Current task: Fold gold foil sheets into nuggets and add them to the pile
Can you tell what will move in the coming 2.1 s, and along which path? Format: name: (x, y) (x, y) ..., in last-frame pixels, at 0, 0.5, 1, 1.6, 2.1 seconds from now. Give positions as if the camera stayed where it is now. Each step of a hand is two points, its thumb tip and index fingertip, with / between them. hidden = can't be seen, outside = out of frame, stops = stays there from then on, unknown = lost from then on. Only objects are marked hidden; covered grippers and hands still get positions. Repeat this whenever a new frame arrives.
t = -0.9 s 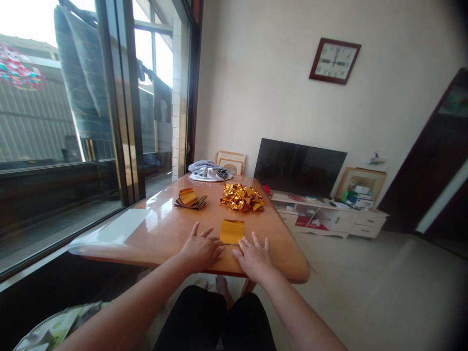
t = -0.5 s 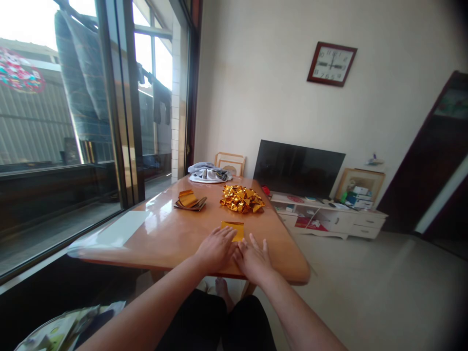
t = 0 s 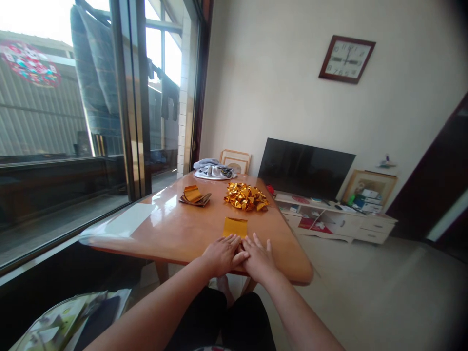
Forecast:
gold foil sheet: (235, 229) (234, 240) (232, 248) (238, 253) (235, 252)
left hand: (247, 257)/(244, 241) (236, 269)/(241, 258) (233, 273)/(237, 269) (235, 261)/(233, 267) (231, 258)/(230, 264)
right hand: (239, 250)/(238, 240) (240, 261)/(240, 251) (247, 268)/(239, 267) (243, 261)/(238, 263) (257, 258)/(253, 261)

